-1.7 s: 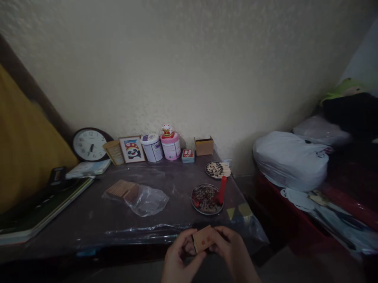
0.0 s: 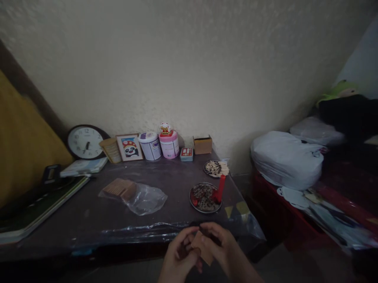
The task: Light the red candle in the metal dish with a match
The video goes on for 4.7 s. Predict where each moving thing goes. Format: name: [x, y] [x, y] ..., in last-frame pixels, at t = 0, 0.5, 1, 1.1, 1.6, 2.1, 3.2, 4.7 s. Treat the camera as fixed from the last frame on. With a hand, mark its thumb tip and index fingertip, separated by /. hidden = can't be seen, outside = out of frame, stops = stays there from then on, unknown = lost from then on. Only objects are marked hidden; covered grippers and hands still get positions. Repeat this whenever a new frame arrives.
small brown matchbox: [203, 248] [200, 238] [200, 240] [203, 236] [199, 231] [193, 246] [190, 247] [190, 247]
left hand: [199, 245]/[197, 227] [202, 247]/[194, 232] [202, 249]/[196, 235] [201, 248]/[196, 230] [188, 234]/[186, 217] [193, 237]/[192, 245] [193, 240]/[197, 243] [194, 243]/[199, 246]
right hand: [203, 237]/[198, 231] [205, 231]/[208, 233] [205, 230]/[202, 237] [207, 228]/[205, 235] [206, 230]/[209, 223] [196, 249]/[196, 256] [194, 256]/[191, 260] [193, 256]/[190, 261]

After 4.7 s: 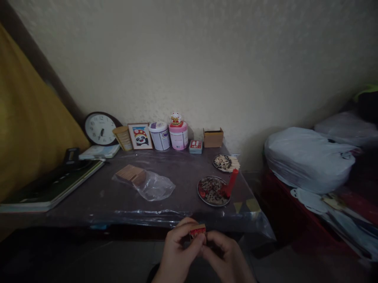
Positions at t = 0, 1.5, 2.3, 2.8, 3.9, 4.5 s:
small brown matchbox: [198, 237] [198, 237] [198, 237] [201, 235] [202, 237] [207, 243]
left hand: [203, 234]/[208, 238] [202, 235]/[208, 235] [202, 234]/[207, 239] [198, 230]/[203, 226] [203, 230]/[198, 211] [209, 240]/[208, 222]
right hand: [201, 246]/[197, 250] [202, 247]/[197, 251] [201, 248]/[197, 251] [201, 243]/[197, 245] [207, 233]/[203, 229] [213, 236]/[204, 232]

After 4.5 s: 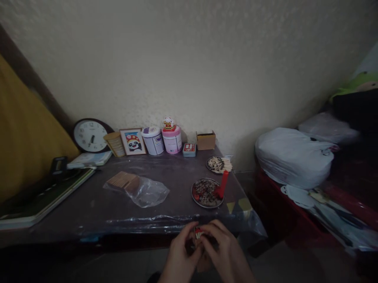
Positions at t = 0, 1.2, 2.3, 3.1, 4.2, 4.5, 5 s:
small brown matchbox: [201, 245] [207, 255] [211, 238] [193, 226] [191, 228] stops
wooden matchstick: hidden [210, 233] [219, 222] [211, 214] [220, 212] [220, 211] [214, 221]
left hand: [202, 242]/[201, 224] [208, 251]/[207, 235] [215, 235]/[209, 223] [184, 229]/[196, 220] [182, 222]/[199, 228] [183, 225]/[198, 227] [190, 235]/[196, 222]
right hand: [207, 237]/[198, 234] [210, 222]/[209, 223] [221, 211]/[218, 209] [212, 216]/[209, 219] [217, 213]/[214, 204] [220, 212]/[216, 209] [223, 227]/[218, 222]

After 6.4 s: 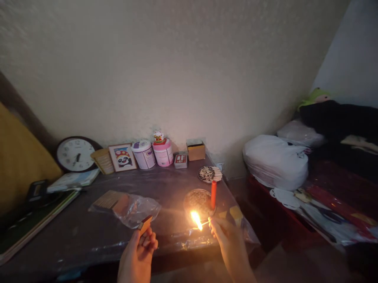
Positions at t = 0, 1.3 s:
right hand: [213, 220]/[212, 235] [208, 215]/[206, 226]

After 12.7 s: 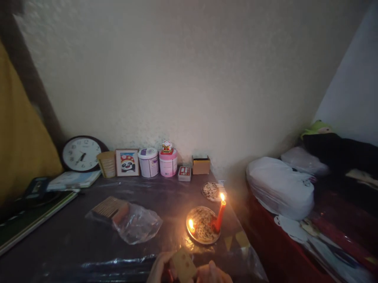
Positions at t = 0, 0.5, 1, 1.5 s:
small brown matchbox: hidden [203, 268] [199, 273] [199, 277]

